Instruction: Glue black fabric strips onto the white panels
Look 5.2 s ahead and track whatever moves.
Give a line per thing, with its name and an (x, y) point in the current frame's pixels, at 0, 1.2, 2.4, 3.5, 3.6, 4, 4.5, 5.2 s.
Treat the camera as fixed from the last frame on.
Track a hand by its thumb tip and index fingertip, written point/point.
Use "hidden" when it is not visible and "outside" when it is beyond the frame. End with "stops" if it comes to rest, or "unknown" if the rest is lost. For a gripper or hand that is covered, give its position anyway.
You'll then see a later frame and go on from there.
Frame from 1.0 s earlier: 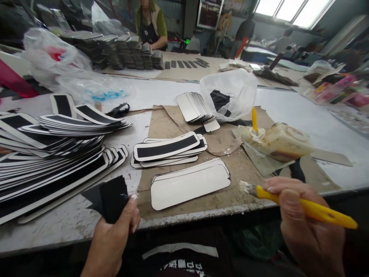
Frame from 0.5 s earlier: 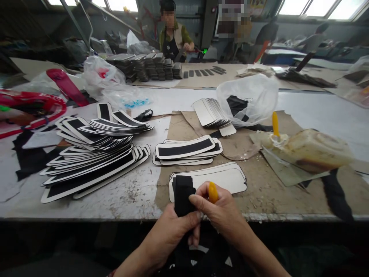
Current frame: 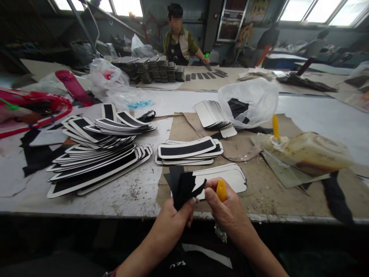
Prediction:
yellow glue brush: (221, 196) (208, 194) (188, 178) (234, 170) (229, 168) (226, 169) (225, 167) (249, 162)
bundle of black fabric strips: (182, 188) (163, 191) (152, 182) (160, 178) stops
black fabric strip: (199, 189) (190, 197) (195, 192) (200, 183) (199, 181) (197, 182) (198, 182) (202, 180)
white rounded panel: (210, 181) (210, 181) (210, 181) (210, 181) (210, 181) (210, 181) (198, 178) (202, 177)
left hand: (196, 198)/(195, 213) (184, 205)/(187, 196) (169, 186)/(168, 191) (175, 185)/(170, 197) stops
right hand: (204, 187)/(206, 191) (184, 188)/(194, 198) (180, 184)/(187, 189) (226, 171)/(232, 175) (224, 169)/(230, 172) (222, 170)/(228, 172) (221, 170)/(227, 171) (240, 161)/(242, 165)

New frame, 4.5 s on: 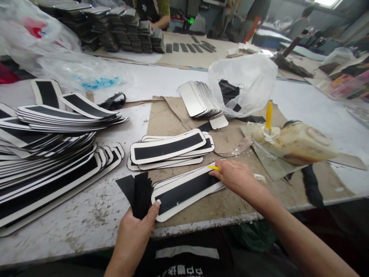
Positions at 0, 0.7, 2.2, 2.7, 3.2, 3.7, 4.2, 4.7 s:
yellow glue brush: (216, 168) (244, 163) (247, 188) (253, 195) (251, 213) (250, 203) (250, 199) (247, 195)
bundle of black fabric strips: (138, 194) (138, 193) hidden (108, 211) (98, 223) (110, 217) (115, 222) (112, 223)
black fabric strip: (186, 191) (191, 189) (185, 202) (187, 208) (184, 215) (183, 212) (190, 212) (188, 208)
white rounded panel: (187, 191) (191, 190) (182, 209) (176, 226) (173, 236) (182, 227) (191, 227) (189, 219)
right hand: (212, 172)/(218, 172) (234, 162)/(236, 166) (228, 184)/(235, 192) (230, 188)/(242, 199) (230, 195)/(233, 203) (231, 197)/(239, 207) (236, 196)/(240, 206) (230, 196)/(235, 201)

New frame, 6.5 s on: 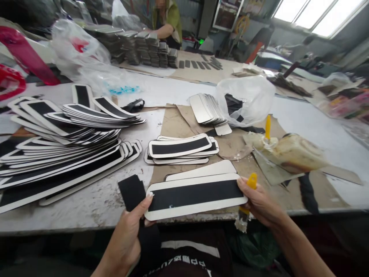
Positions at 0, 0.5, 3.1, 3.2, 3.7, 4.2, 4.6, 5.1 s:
yellow glue brush: (248, 200) (246, 193) (291, 127) (286, 127) (293, 132) (252, 155) (211, 179) (247, 173)
bundle of black fabric strips: (133, 192) (130, 182) hidden hidden hidden (157, 171) (157, 174) (153, 174)
black fabric strip: (196, 194) (190, 190) (181, 147) stops
white rounded panel: (196, 195) (190, 190) (181, 147) stops
left hand: (158, 197)/(153, 199) (152, 183)/(148, 200) unknown
right hand: (237, 181)/(238, 191) (229, 179)/(235, 187) (286, 119)/(282, 126) (279, 122)/(277, 128) (284, 128)/(282, 133) unknown

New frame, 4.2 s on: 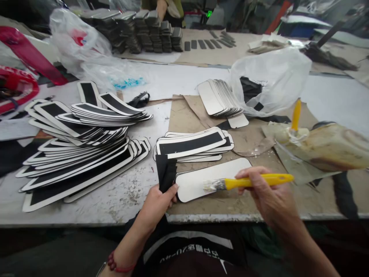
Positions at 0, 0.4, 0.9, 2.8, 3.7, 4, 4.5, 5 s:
yellow glue brush: (278, 155) (226, 183) (273, 179) hidden hidden outside (200, 176) (188, 177)
bundle of black fabric strips: (166, 172) (166, 174) (162, 174) hidden hidden hidden (154, 185) (157, 178)
black fabric strip: hidden hidden hidden hidden hidden (350, 216) (209, 192) (200, 189)

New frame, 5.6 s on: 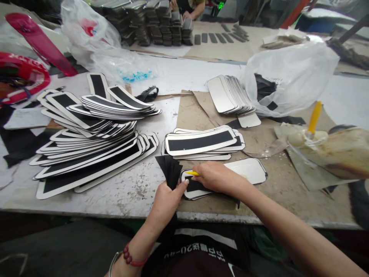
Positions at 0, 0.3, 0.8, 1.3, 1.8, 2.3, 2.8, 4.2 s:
yellow glue brush: (194, 174) (192, 174) (261, 170) (247, 162) (248, 160) (250, 159) (276, 167) hidden
bundle of black fabric strips: (171, 171) (170, 171) (171, 171) (171, 171) (171, 170) (172, 171) (171, 170) (156, 180)
white rounded panel: (225, 177) (225, 177) (225, 177) (225, 177) (225, 177) (220, 179) (221, 179) (229, 185)
black fabric strip: (208, 189) (206, 189) (218, 181) (216, 179) (216, 179) (216, 178) (218, 178) (230, 181)
left hand: (188, 181)/(184, 194) (188, 181)/(183, 194) (190, 181)/(184, 194) (191, 182)/(183, 196) (192, 182)/(184, 195) (192, 182)/(183, 200) (191, 181)/(184, 195) (176, 189)/(171, 188)
right hand: (195, 179)/(197, 178) (191, 179)/(195, 178) (251, 171)/(256, 176) (243, 165)/(250, 166) (242, 164)/(249, 163) (241, 163)/(248, 163) (268, 161)/(265, 165) unknown

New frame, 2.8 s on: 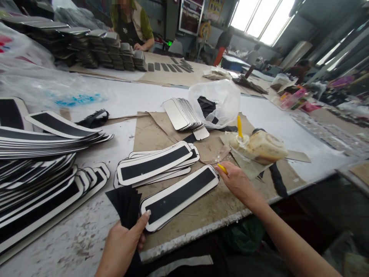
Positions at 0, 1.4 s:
bundle of black fabric strips: (126, 205) (102, 225)
white rounded panel: (180, 196) (174, 208)
left hand: (151, 209)/(145, 229) (129, 228)/(126, 228)

